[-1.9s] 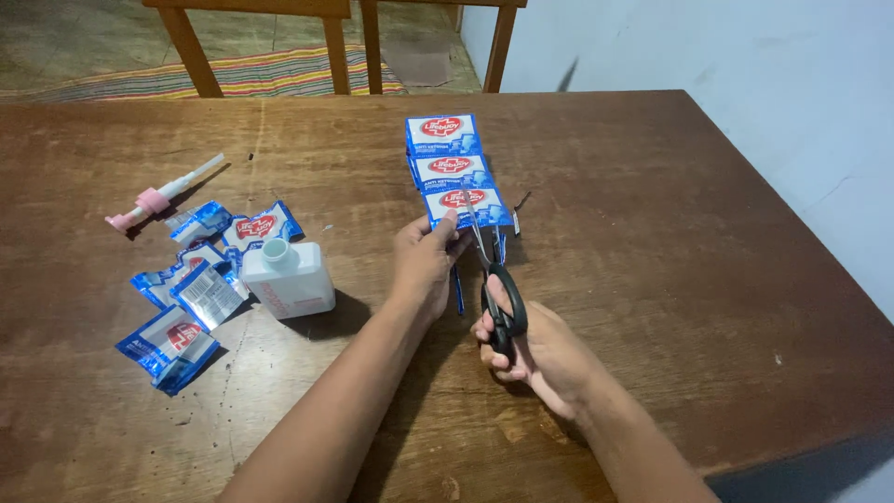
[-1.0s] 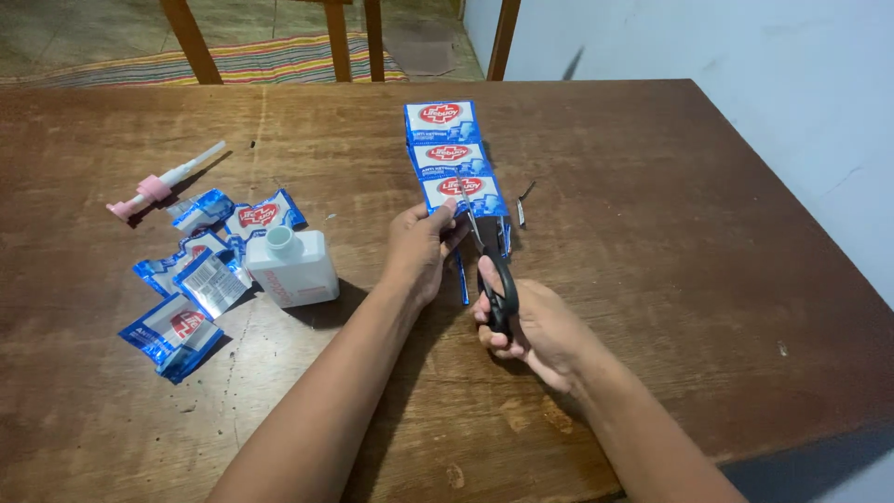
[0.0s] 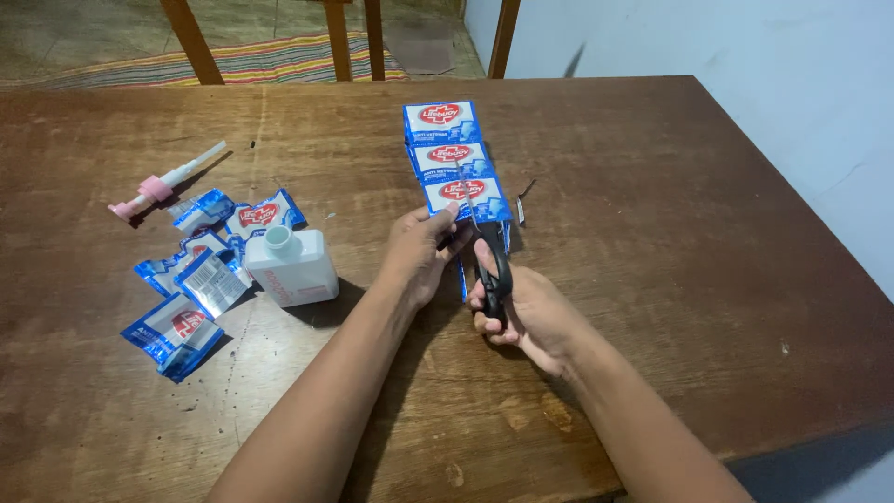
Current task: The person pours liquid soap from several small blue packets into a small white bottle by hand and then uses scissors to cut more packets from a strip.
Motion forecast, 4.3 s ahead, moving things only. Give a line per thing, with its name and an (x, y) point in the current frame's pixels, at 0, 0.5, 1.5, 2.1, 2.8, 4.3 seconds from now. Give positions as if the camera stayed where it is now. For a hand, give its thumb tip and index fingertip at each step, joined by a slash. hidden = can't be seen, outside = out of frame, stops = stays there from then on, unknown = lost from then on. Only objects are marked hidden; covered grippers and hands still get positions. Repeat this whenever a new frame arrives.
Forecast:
strip of blue soap packets: (453, 161) (453, 163) (453, 163) (450, 171) (450, 179) (452, 201)
left hand: (460, 203)/(458, 210) (464, 205)/(460, 211) (465, 203)/(457, 216) (457, 173)/(456, 191) (458, 186)/(456, 199) (443, 160)/(446, 174)
right hand: (477, 239)/(476, 294) (476, 231)/(473, 284) (479, 229)/(483, 279) (477, 239)/(482, 287) (479, 231)/(485, 277) (479, 243)/(481, 288)

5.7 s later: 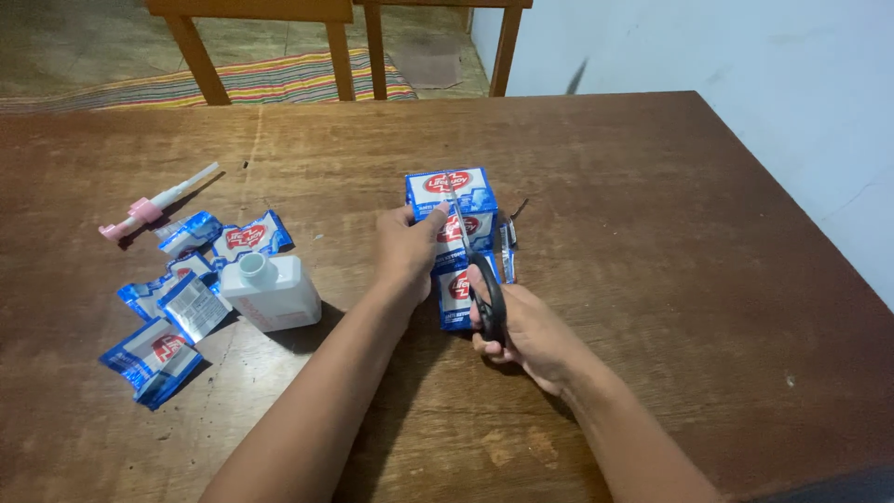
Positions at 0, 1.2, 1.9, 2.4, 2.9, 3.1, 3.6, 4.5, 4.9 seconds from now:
strip of blue soap packets: (453, 240) (455, 253) (451, 250) (446, 254) (449, 254) (456, 260) stops
left hand: (453, 202)/(451, 212) (457, 221)/(454, 233) (433, 183)/(440, 194) (433, 189)/(438, 198) (437, 192)/(444, 201) (462, 194)/(460, 208) (463, 197)/(465, 210) (457, 192)/(454, 201) (461, 195)/(460, 202)

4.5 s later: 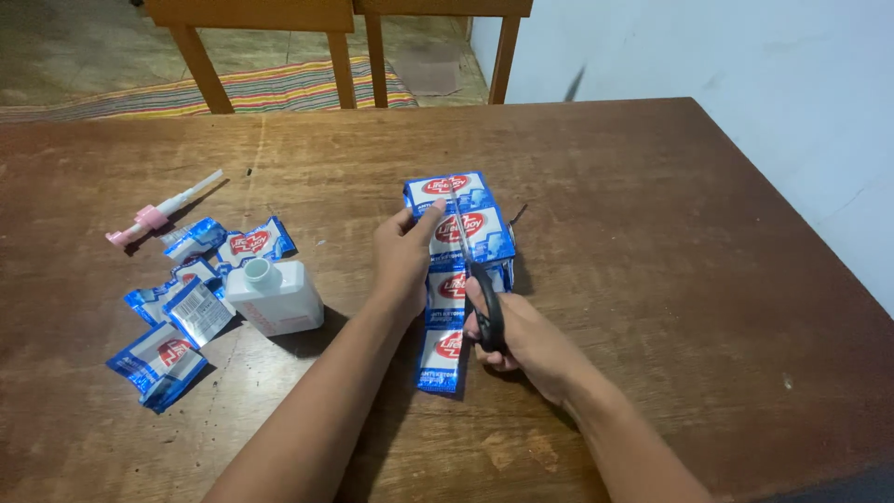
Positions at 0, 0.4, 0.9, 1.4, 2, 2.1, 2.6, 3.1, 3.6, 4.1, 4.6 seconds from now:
black-handled scissors: (475, 271) (474, 269) (474, 265) (475, 266) (479, 260) (479, 259) (482, 254) (472, 264) (481, 257) (488, 250) (483, 265)
left hand: (457, 199)/(454, 208) (461, 203)/(460, 209) (458, 214)/(458, 218) (460, 207)/(460, 217) (470, 214)/(468, 219) (468, 216)/(469, 219) (463, 202)/(468, 213) (454, 192)/(458, 202) (467, 203)/(467, 216) (481, 227)/(478, 234) (441, 174)/(454, 203)
right hand: (468, 274)/(470, 332) (465, 274)/(470, 330) (468, 272)/(474, 327) (470, 269)/(472, 324) (472, 268)/(480, 320) (473, 270)/(480, 319) (494, 262)/(479, 310) (470, 278)/(470, 323) (479, 266)/(481, 313) (493, 257)/(484, 308) (472, 282)/(481, 323)

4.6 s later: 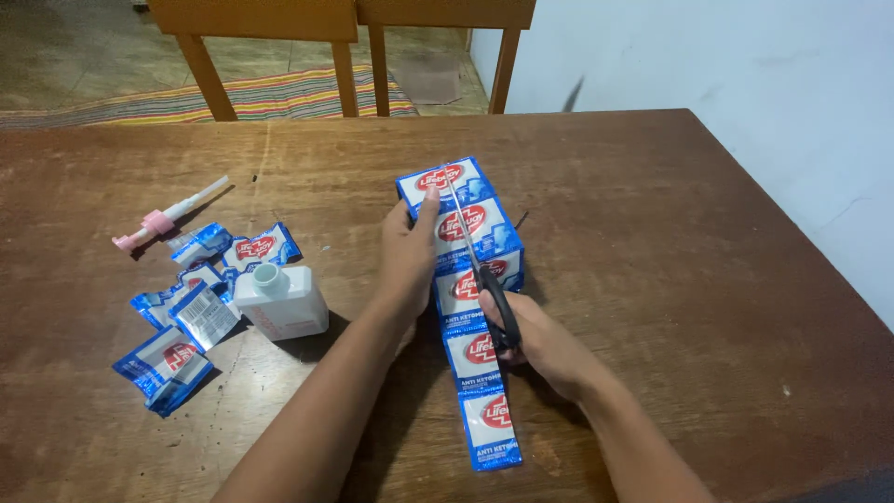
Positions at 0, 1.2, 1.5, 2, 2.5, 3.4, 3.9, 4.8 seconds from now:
black-handled scissors: (483, 272) (489, 261) (493, 257) (482, 265) stops
left hand: (443, 182)/(456, 210) (475, 210)/(482, 232) (484, 217)/(488, 239) (474, 178)/(475, 225) (454, 181)/(463, 204) (447, 188)/(457, 200) (443, 192)/(451, 202) (453, 201)/(460, 204)
right hand: (472, 290)/(481, 330) (484, 273)/(488, 317) (483, 269)/(485, 312) (472, 289)/(482, 326) (486, 284)/(482, 324) (476, 285)/(469, 323) (483, 277)/(478, 317) (482, 283)/(475, 315)

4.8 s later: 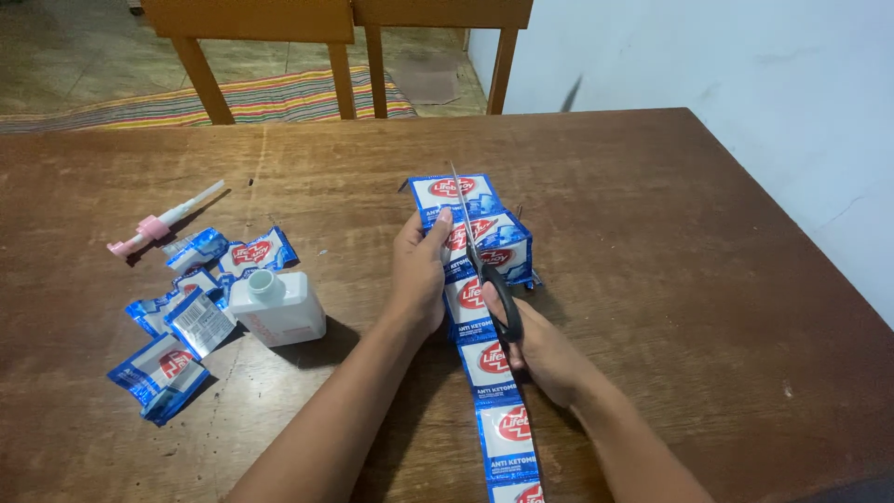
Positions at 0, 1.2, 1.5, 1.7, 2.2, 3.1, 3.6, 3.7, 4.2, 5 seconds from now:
left hand: (452, 207)/(460, 210) (456, 207)/(466, 218) (429, 183)/(450, 206) (430, 185)/(450, 208) (428, 186)/(452, 211) (418, 204)/(457, 211) (425, 211)/(464, 223) (426, 212)/(464, 225) (433, 212)/(472, 229) (440, 213)/(471, 233)
right hand: (483, 289)/(476, 321) (484, 287)/(488, 327) (473, 296)/(480, 336) (475, 298)/(482, 339) (474, 292)/(477, 329) (486, 292)/(500, 339) (476, 299)/(472, 333) (476, 301)/(459, 327) (493, 297)/(493, 343) (522, 277)/(500, 347)

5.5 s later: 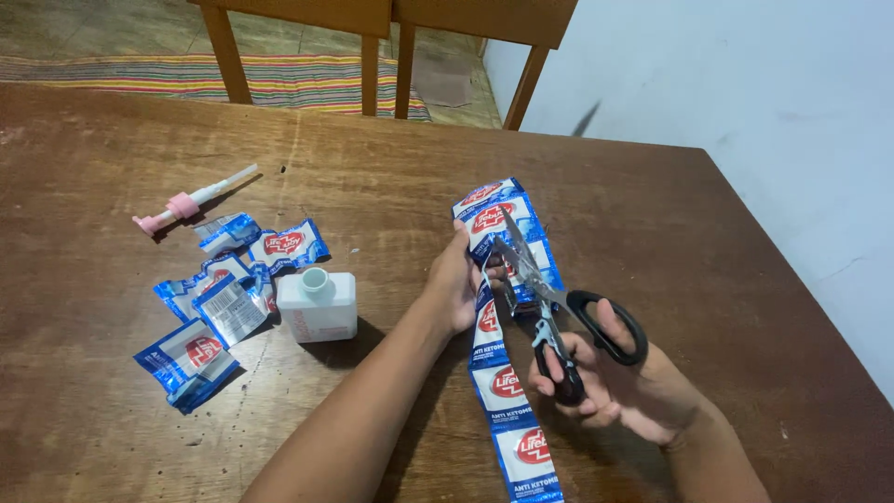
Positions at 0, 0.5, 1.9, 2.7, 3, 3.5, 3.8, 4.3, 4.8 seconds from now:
black-handled scissors: (546, 303) (585, 307) (580, 278) (567, 310) (570, 314) (561, 308) (540, 289) (518, 279) (517, 282)
left hand: (462, 219)/(497, 242) (461, 216)/(478, 249) (457, 221)/(493, 248) (468, 214)/(487, 250) (465, 211)/(485, 243) (465, 212)/(481, 241) (467, 212)/(490, 242) (470, 223)/(490, 250) (468, 223)/(489, 252)
right hand: (601, 301)/(560, 376) (658, 312)/(605, 396) (640, 262)/(571, 320) (635, 329)/(571, 397) (628, 329)/(575, 410) (613, 311)/(562, 398) (576, 287)/(537, 371) (526, 262)/(512, 338) (514, 270)/(512, 335)

